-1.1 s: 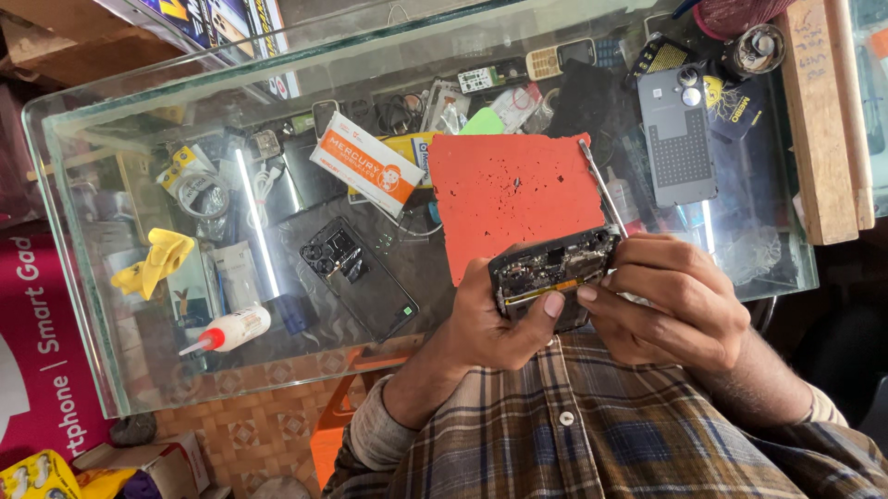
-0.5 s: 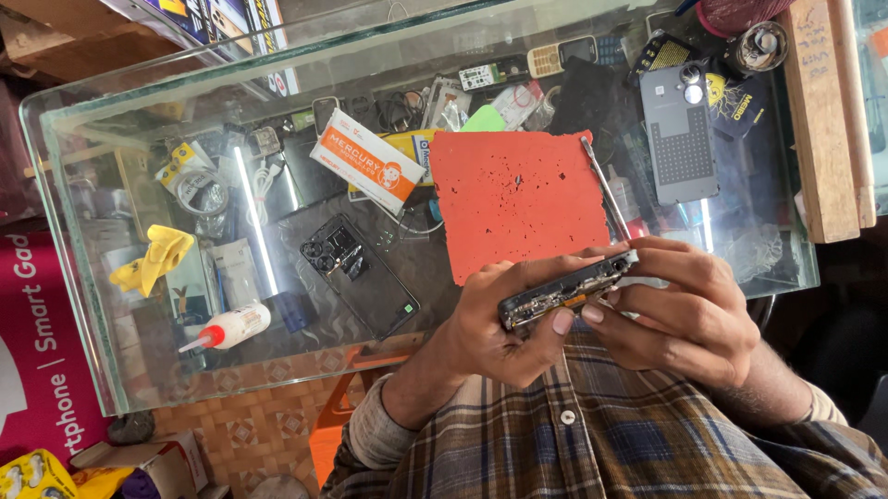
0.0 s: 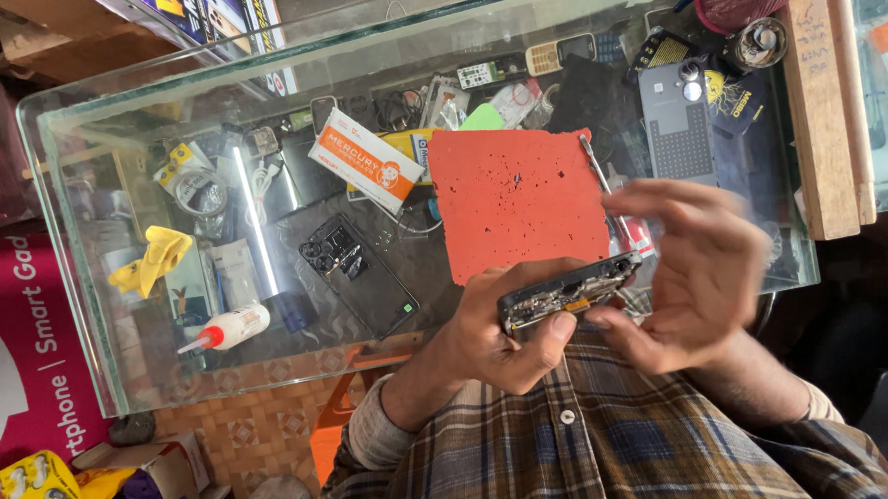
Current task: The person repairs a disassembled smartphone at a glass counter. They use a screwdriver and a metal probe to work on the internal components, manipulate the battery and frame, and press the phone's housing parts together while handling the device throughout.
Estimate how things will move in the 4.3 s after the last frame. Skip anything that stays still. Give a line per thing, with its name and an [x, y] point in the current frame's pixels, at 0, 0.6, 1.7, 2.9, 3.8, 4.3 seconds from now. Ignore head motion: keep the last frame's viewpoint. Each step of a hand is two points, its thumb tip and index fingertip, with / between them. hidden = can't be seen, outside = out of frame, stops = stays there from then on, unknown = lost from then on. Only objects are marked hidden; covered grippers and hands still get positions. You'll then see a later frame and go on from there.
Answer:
disassembled black smartphone: [569, 292] [589, 291] [604, 288] [592, 274] [585, 308] [566, 301]
right hand: [600, 309]/[674, 205] [610, 305]/[619, 262] [603, 289]/[610, 252] [598, 279]/[603, 245] [599, 312]/[606, 276] [606, 316]/[596, 275]

